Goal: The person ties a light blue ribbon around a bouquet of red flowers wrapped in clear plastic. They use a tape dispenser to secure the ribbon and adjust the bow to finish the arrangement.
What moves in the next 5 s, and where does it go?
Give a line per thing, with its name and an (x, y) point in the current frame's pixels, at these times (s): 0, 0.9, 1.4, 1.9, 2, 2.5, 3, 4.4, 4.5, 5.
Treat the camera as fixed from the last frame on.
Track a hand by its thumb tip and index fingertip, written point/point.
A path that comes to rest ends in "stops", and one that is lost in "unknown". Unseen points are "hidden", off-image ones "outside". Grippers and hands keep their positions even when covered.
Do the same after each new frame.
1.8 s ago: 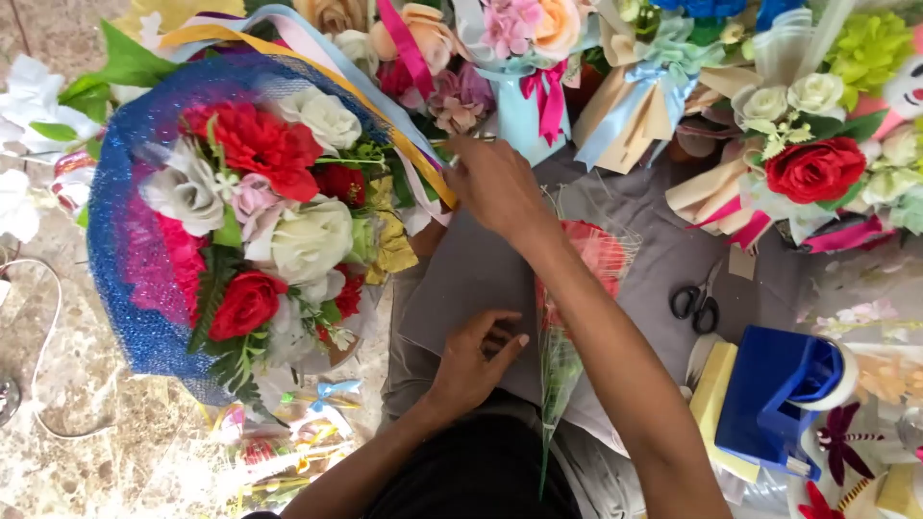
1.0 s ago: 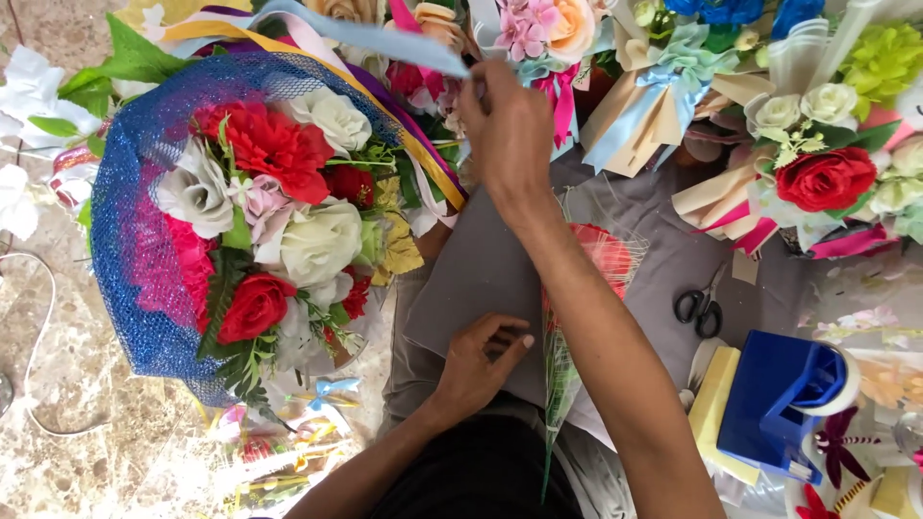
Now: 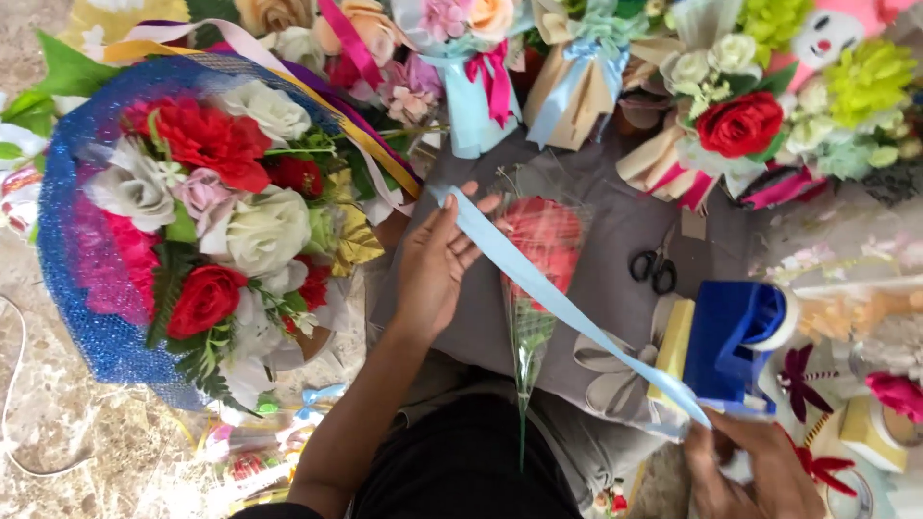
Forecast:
light blue satin ribbon: (565, 310) (630, 415) (653, 404) (652, 396) (652, 395) (616, 405) (617, 401) (623, 398) stops
left hand: (452, 205)/(475, 185) (632, 376)/(599, 406) (634, 351)/(635, 412) (644, 383)/(647, 412) (644, 384)/(648, 411) (645, 363)/(636, 394) (650, 337)/(660, 355) (612, 339)/(591, 370) (606, 341)/(587, 369) (637, 355)/(608, 390)
right hand: (706, 419)/(703, 412) (621, 373)/(632, 357) (647, 374)/(644, 367) (646, 373)/(643, 367) (645, 375)/(642, 367) (622, 370)/(632, 356) (601, 366)/(616, 359) (645, 351)/(638, 348) (646, 351)/(643, 346) (636, 353)/(639, 349)

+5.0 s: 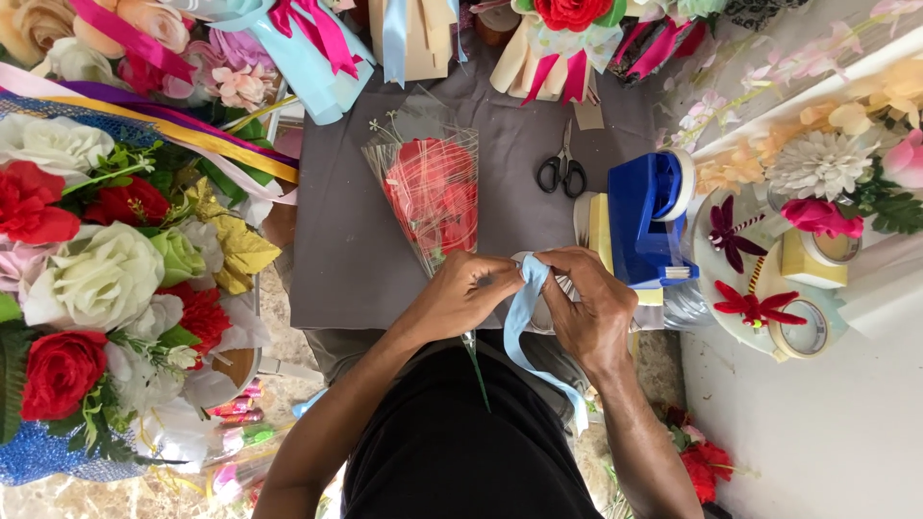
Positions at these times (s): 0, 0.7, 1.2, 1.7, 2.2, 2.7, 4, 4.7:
light blue satin ribbon: (516, 317) (589, 280) (568, 343) (557, 335) (532, 296) (526, 274) (519, 260) (557, 239)
left hand: (531, 266)/(517, 309) (531, 319)/(527, 348) (496, 315)/(506, 338) (541, 296)/(565, 327) (524, 274)/(563, 296) (540, 277)/(550, 252) (537, 246)/(532, 185) (534, 264)/(539, 213)
right hand: (537, 264)/(535, 260) (607, 269)/(597, 280) (644, 371)/(633, 388) (536, 366)/(562, 290) (532, 297)/(527, 290) (492, 292)/(502, 313) (514, 314)/(503, 317) (640, 199)/(610, 206)

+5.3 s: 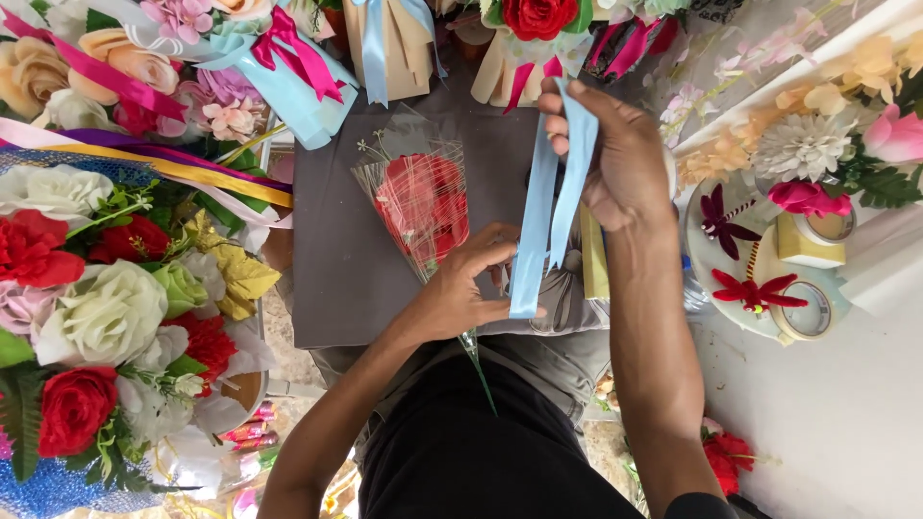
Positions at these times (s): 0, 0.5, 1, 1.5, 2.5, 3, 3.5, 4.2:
light blue satin ribbon: (538, 216) (531, 244) (523, 272) (523, 264) (502, 240) (501, 243) (499, 248) (506, 240)
left hand: (540, 316)/(544, 261) (550, 325)/(534, 281) (544, 326)/(541, 261) (547, 309)/(546, 247) (525, 241)/(513, 196) (522, 238)/(509, 195) (506, 228)/(503, 176) (517, 242)/(527, 195)
right hand: (575, 91)/(552, 88) (524, 128)/(512, 144) (532, 171)/(544, 163) (500, 272)/(500, 249) (498, 296)/(492, 308) (498, 316)/(497, 331) (539, 315)/(534, 330) (496, 241)/(491, 249)

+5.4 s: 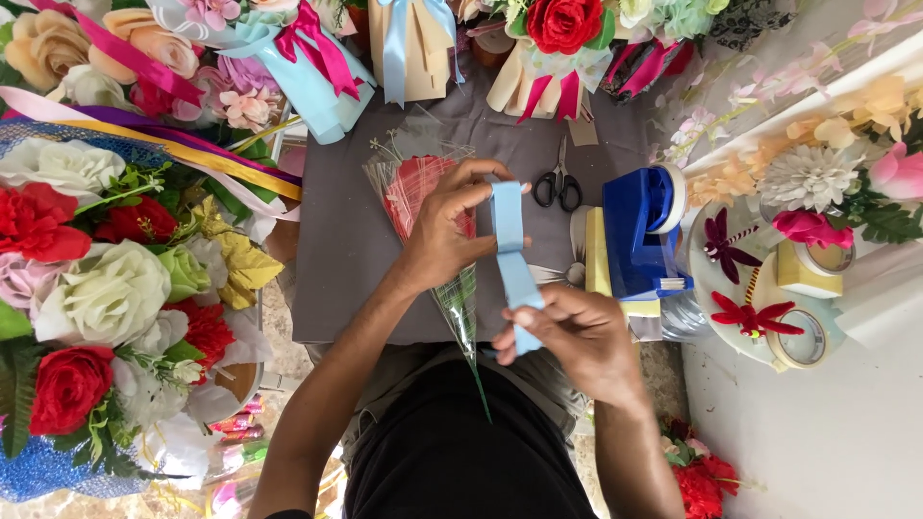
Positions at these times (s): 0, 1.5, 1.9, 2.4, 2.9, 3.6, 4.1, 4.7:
light blue satin ribbon: (511, 252) (531, 277) (507, 251) (515, 253) (523, 233) (515, 267) (501, 259) (516, 267)
left hand: (526, 241)/(525, 193) (547, 308)/(546, 268) (526, 278)/(522, 221) (525, 260)/(520, 219) (525, 265)/(513, 255) (534, 296)/(535, 249) (518, 283)/(517, 234) (531, 286)/(517, 269)
right hand: (523, 316)/(507, 322) (556, 176)/(516, 178) (519, 269)/(513, 269) (513, 275)/(523, 277) (436, 306)/(485, 251) (514, 285)/(511, 240) (527, 288)/(535, 289) (523, 240)/(528, 236)

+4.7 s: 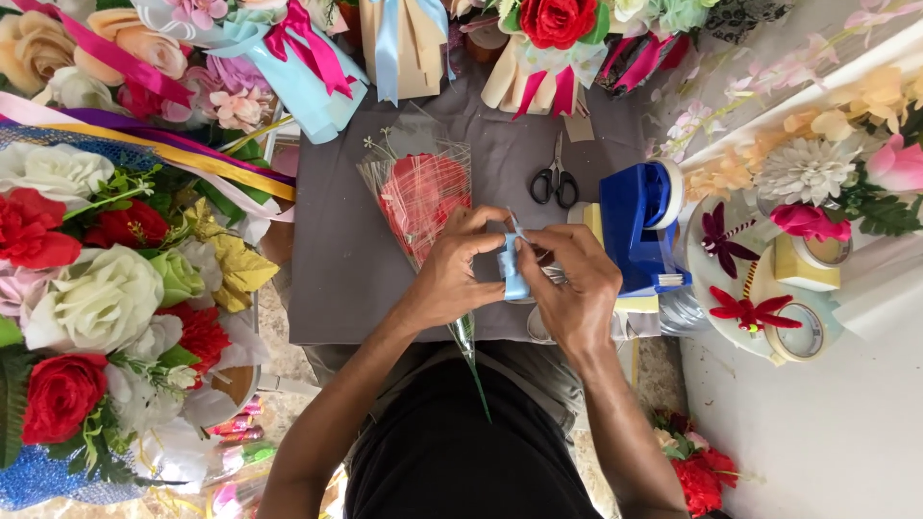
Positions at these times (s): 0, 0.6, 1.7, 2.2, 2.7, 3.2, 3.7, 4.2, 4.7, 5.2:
left hand: (528, 285)/(513, 268) (528, 298)/(524, 271) (519, 290)/(507, 271) (516, 275)/(511, 240) (508, 266)/(507, 242) (500, 264)/(496, 245) (502, 276)/(493, 263) (505, 270)/(495, 257) (513, 291)/(514, 246) (513, 288)/(515, 244)
right hand: (519, 238)/(524, 234) (526, 267)/(512, 255) (516, 277)/(521, 258) (525, 269)/(516, 231) (539, 263)/(535, 226) (571, 255)/(548, 233) (517, 269)/(511, 272) (519, 270)/(517, 274) (520, 271)/(508, 272) (512, 273)/(503, 283)

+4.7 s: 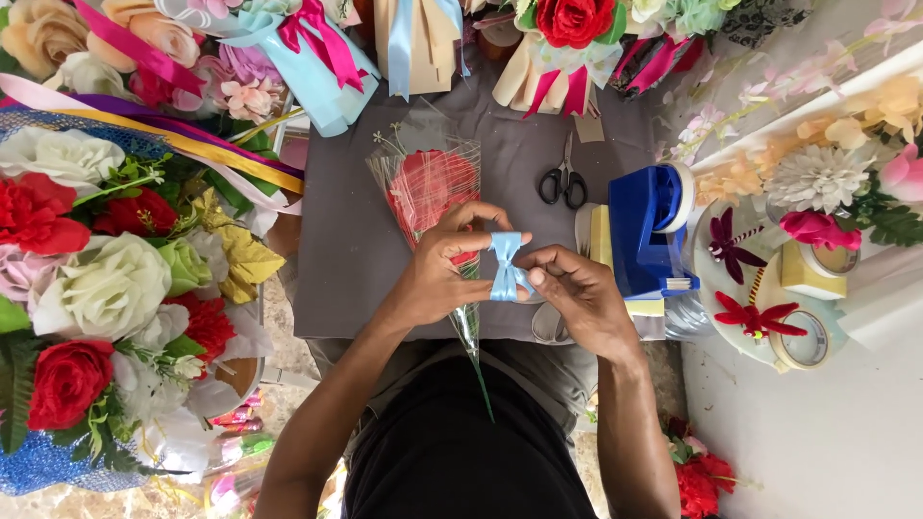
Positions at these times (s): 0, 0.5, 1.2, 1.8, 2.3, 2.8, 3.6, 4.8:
left hand: (523, 291)/(525, 246) (523, 288)/(526, 245) (514, 276)/(505, 249) (514, 279)/(508, 243) (507, 271)/(501, 259) (524, 290)/(525, 251) (527, 289)/(528, 247) (512, 290)/(508, 242)
right hand: (530, 271)/(518, 272) (522, 273)/(512, 283) (525, 263)/(522, 276) (518, 272)/(509, 272) (520, 274)/(513, 277) (514, 282)/(510, 282) (524, 260)/(529, 250) (519, 263)/(525, 267)

